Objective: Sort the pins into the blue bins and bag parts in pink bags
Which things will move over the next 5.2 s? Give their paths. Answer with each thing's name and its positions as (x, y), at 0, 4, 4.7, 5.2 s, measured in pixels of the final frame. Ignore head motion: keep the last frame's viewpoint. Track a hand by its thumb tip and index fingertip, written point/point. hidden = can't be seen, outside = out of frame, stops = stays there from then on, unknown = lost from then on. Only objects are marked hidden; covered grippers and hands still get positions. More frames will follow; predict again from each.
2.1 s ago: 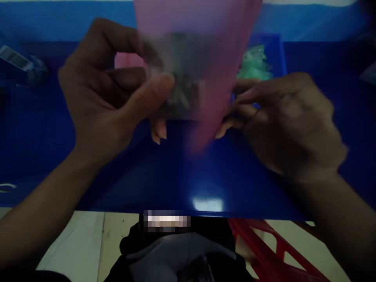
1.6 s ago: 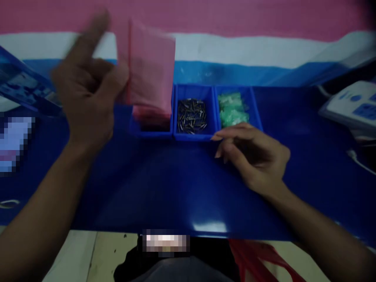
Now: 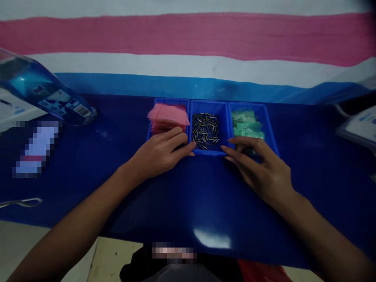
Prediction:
left hand: (196, 152)/(197, 144) (174, 205)/(173, 207) (188, 149)/(198, 144) (189, 151)/(200, 145)

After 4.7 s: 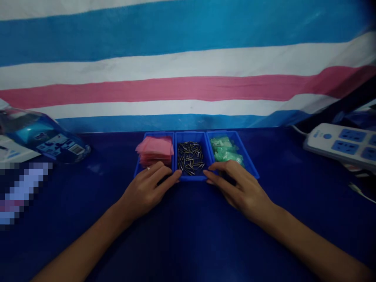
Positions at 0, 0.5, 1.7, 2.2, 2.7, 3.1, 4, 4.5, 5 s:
stack of pink bags: (156, 154) (156, 154) (151, 154) (152, 153) (153, 154) (151, 154) (154, 131) (176, 193) (165, 215)
right hand: (213, 178)/(204, 171) (210, 181)/(206, 177) (155, 163)/(143, 145) (154, 159)/(137, 143) (158, 160)/(135, 140) (154, 160)/(136, 142) (150, 140)/(147, 120) (179, 213)/(155, 191) (158, 263)/(143, 211)

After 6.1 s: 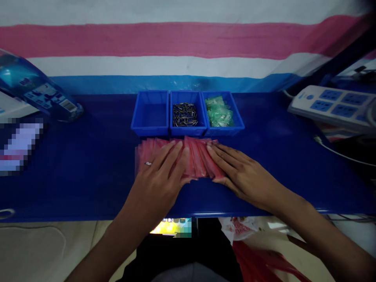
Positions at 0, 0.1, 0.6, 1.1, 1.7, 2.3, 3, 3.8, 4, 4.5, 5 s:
stack of pink bags: (182, 159) (183, 159) (185, 159) (187, 159) (194, 158) (190, 160) (189, 160) (189, 158) stops
left hand: (190, 177)/(189, 154) (194, 176)/(196, 159) (191, 175)/(192, 160) (181, 190)/(179, 164) (151, 162)/(138, 143) (166, 173)/(165, 152) (181, 175)/(184, 154) (170, 179)/(172, 162) (166, 175)/(169, 160) (176, 172)/(167, 152) (176, 134)/(180, 122)
right hand: (211, 180)/(208, 147) (214, 177)/(212, 148) (210, 176)/(206, 147) (196, 182)/(189, 153) (169, 177)/(157, 161) (218, 176)/(210, 150) (201, 176)/(190, 154) (187, 174)/(181, 154) (191, 176)/(179, 157) (224, 173)/(217, 148) (182, 118)/(184, 119)

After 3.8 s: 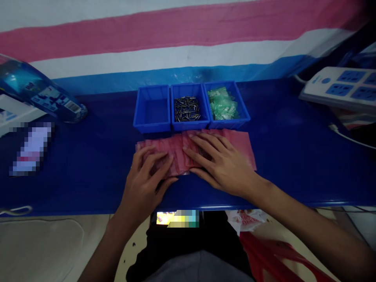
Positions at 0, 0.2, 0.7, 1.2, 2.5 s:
left hand: (175, 174)/(175, 158) (171, 170)/(173, 156) (181, 168)/(171, 148) (179, 130)/(182, 117) (166, 243)/(172, 225)
right hand: (192, 170)/(185, 149) (196, 171)/(183, 153) (230, 167)/(221, 142) (184, 113)/(187, 114) (194, 113)/(188, 113)

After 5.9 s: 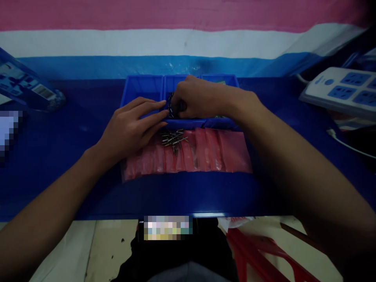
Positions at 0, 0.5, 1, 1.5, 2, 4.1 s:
bunch of metal pins: (178, 105) (177, 114) (174, 133) hidden hidden hidden
right hand: (184, 111)/(184, 118) (180, 120)/(175, 124) (176, 133)/(168, 143) (186, 120)/(174, 132) (183, 105)/(173, 108) unknown

